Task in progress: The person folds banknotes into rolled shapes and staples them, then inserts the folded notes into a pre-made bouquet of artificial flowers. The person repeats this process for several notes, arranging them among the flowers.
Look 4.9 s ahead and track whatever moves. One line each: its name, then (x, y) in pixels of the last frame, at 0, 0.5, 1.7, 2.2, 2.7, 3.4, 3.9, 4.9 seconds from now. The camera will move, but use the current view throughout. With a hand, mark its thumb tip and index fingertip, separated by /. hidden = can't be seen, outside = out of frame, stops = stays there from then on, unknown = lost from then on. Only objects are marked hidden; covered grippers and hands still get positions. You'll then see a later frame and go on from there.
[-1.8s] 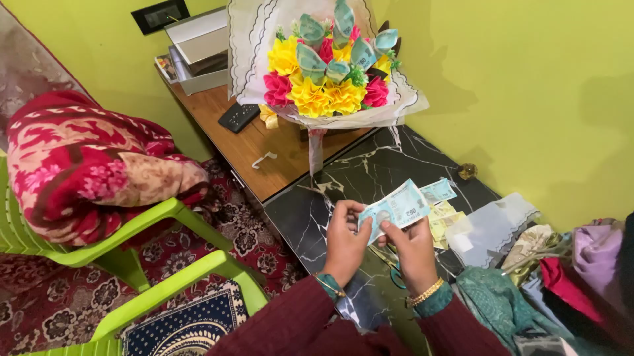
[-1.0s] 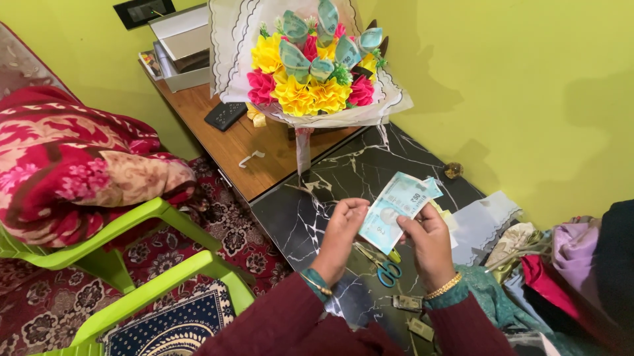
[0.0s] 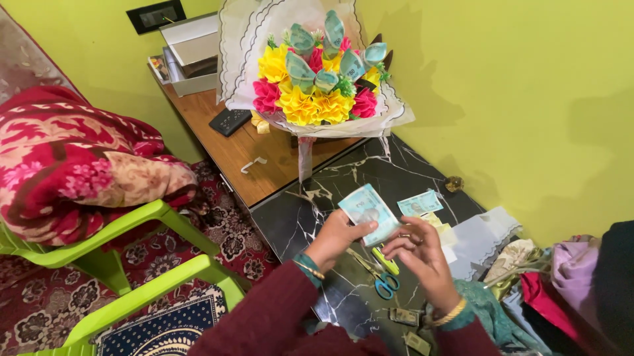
teal 50-rupee banknote: (369, 215) (388, 219) (386, 209) (385, 202) (383, 206) (372, 201) (371, 196) (366, 203)
left hand: (376, 224)/(376, 215) (378, 224)/(371, 199) (368, 227)/(351, 199) (370, 222)/(353, 205) (376, 234)/(360, 200) (369, 220)/(367, 209) (364, 216)/(360, 205) (385, 212)/(371, 198)
right hand: (399, 252)/(403, 217) (386, 253)/(388, 247) (382, 233)/(388, 219) (378, 230)/(384, 214) (384, 234)/(385, 220) (375, 229)/(391, 199) (375, 225)/(389, 195) (384, 220)/(381, 199)

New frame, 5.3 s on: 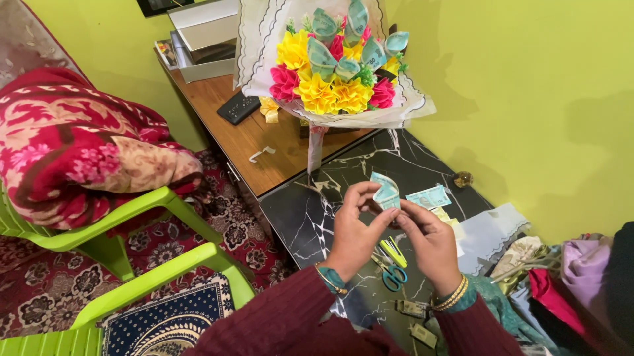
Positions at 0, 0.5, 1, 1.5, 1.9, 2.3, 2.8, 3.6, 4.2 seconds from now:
teal 50-rupee banknote: (385, 194) (391, 197) (398, 199) (373, 206) (366, 207) (365, 206) (378, 205) (376, 215) (371, 222)
left hand: (395, 212)/(379, 186) (388, 211)/(363, 178) (386, 218)/(380, 197) (384, 223)/(375, 202) (383, 223)/(374, 203) (388, 224)/(386, 208) (385, 226)/(382, 187) (371, 214)/(383, 193) (358, 215)/(376, 213)
right hand: (400, 219)/(396, 201) (397, 223)/(401, 201) (400, 219)/(403, 200) (385, 229)/(381, 201) (382, 235)/(380, 210) (395, 229)/(392, 217) (396, 225)/(400, 219) (392, 229)/(394, 221) (390, 239)/(393, 231)

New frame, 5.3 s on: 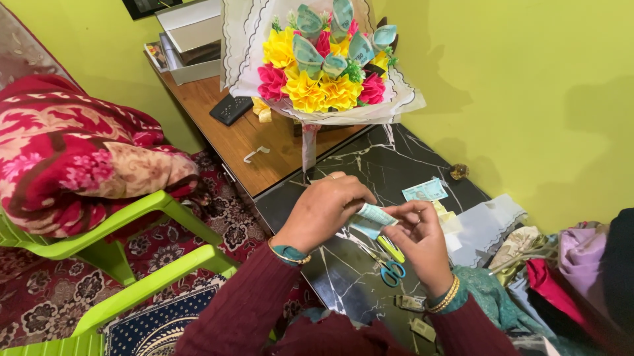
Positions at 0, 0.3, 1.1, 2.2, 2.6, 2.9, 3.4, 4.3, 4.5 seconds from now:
teal 50-rupee banknote: (372, 220) (391, 216) (422, 193) (442, 189) (443, 186) (436, 182) (433, 182) (438, 185) (441, 188)
left hand: (363, 206)/(369, 201) (376, 206)/(384, 199) (419, 200)/(415, 192) (433, 191)/(435, 191) (431, 187)/(435, 189) (432, 185)/(435, 186) (428, 191)/(428, 189) (428, 197)/(432, 198) (427, 194)/(429, 192)
right hand: (391, 228)/(401, 212) (401, 224)/(411, 199) (430, 204)/(445, 189) (441, 211)/(442, 206) (445, 212)/(444, 207) (434, 208)/(436, 201) (427, 206)/(432, 199) (430, 211)/(441, 199) (428, 212)/(445, 196)

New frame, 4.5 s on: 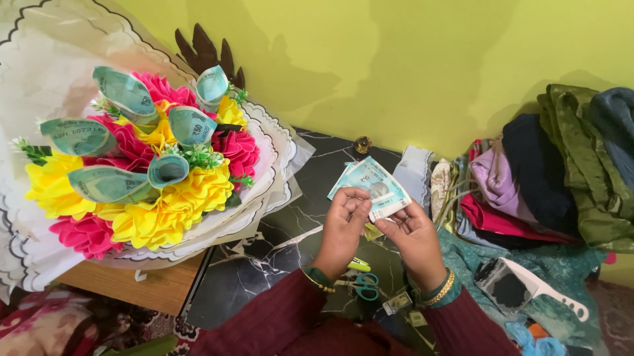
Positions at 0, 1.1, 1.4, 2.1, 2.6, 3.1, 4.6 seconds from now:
teal 50-rupee banknote: (377, 188) (380, 190) (382, 192) (388, 190) (384, 191) (389, 187) (397, 194)
left hand: (368, 204)/(368, 198) (373, 213)/(379, 198) (378, 217)/(383, 197) (376, 209)/(378, 202) (374, 210)/(373, 207) (380, 212)/(383, 204) (389, 212)/(372, 184)
right hand: (380, 222)/(385, 193) (384, 222)/(383, 208) (388, 219)/(389, 197) (385, 217)/(386, 197) (383, 218)/(385, 199) (389, 216)/(383, 199) (392, 218)/(391, 202)

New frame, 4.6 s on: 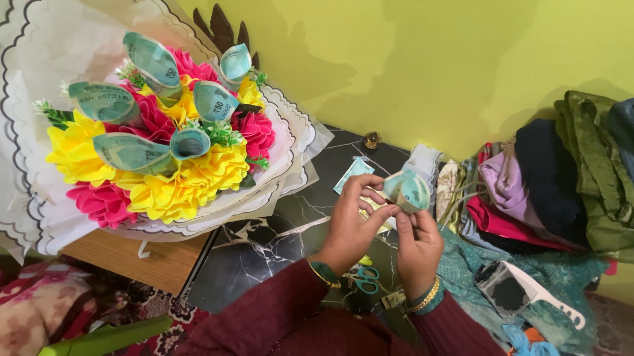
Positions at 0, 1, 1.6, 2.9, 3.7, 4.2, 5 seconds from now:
teal 50-rupee banknote: (407, 191) (410, 182) (407, 192) (413, 193) (389, 198) (383, 198) (395, 200)
left hand: (399, 208)/(383, 179) (402, 199)/(394, 189) (396, 207)/(396, 199) (385, 208)/(386, 203) (382, 218)/(378, 201) (387, 219)/(381, 207) (392, 223)/(387, 208)
right hand: (400, 215)/(400, 199) (406, 206)/(403, 202) (415, 215)/(415, 192) (406, 214)/(416, 195) (392, 222)/(389, 206) (387, 220)/(390, 204) (407, 196)/(406, 183)

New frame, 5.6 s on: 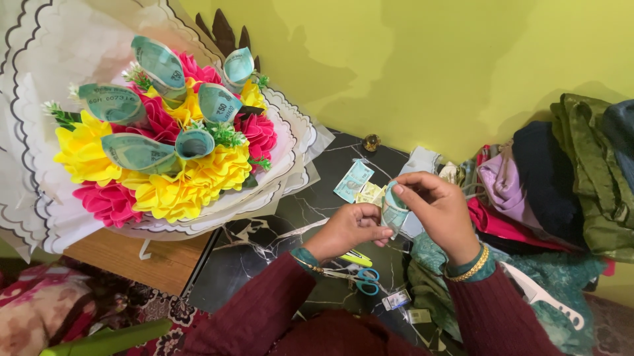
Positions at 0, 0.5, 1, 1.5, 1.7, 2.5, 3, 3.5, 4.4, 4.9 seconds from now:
teal 50-rupee banknote: (394, 209) (389, 204) (384, 200) (389, 200) (387, 199) (382, 197) (380, 201) (383, 193) (363, 196) (364, 198)
left hand: (389, 232)/(389, 228) (383, 229)/(389, 227) (384, 230)/(384, 221) (381, 226)/(383, 224) (381, 228)/(379, 224) (380, 222)/(377, 216) (382, 234)/(385, 220) (380, 219)/(365, 219) (374, 219)/(369, 212) (374, 223)/(362, 210)
right hand: (398, 190)/(393, 185) (395, 230)/(391, 192) (387, 225)/(388, 192) (391, 221)/(392, 188) (389, 222)/(391, 189) (382, 217)/(391, 188) (376, 221)/(384, 178) (374, 208)/(387, 171) (369, 215)/(388, 164) (375, 220)/(375, 206)

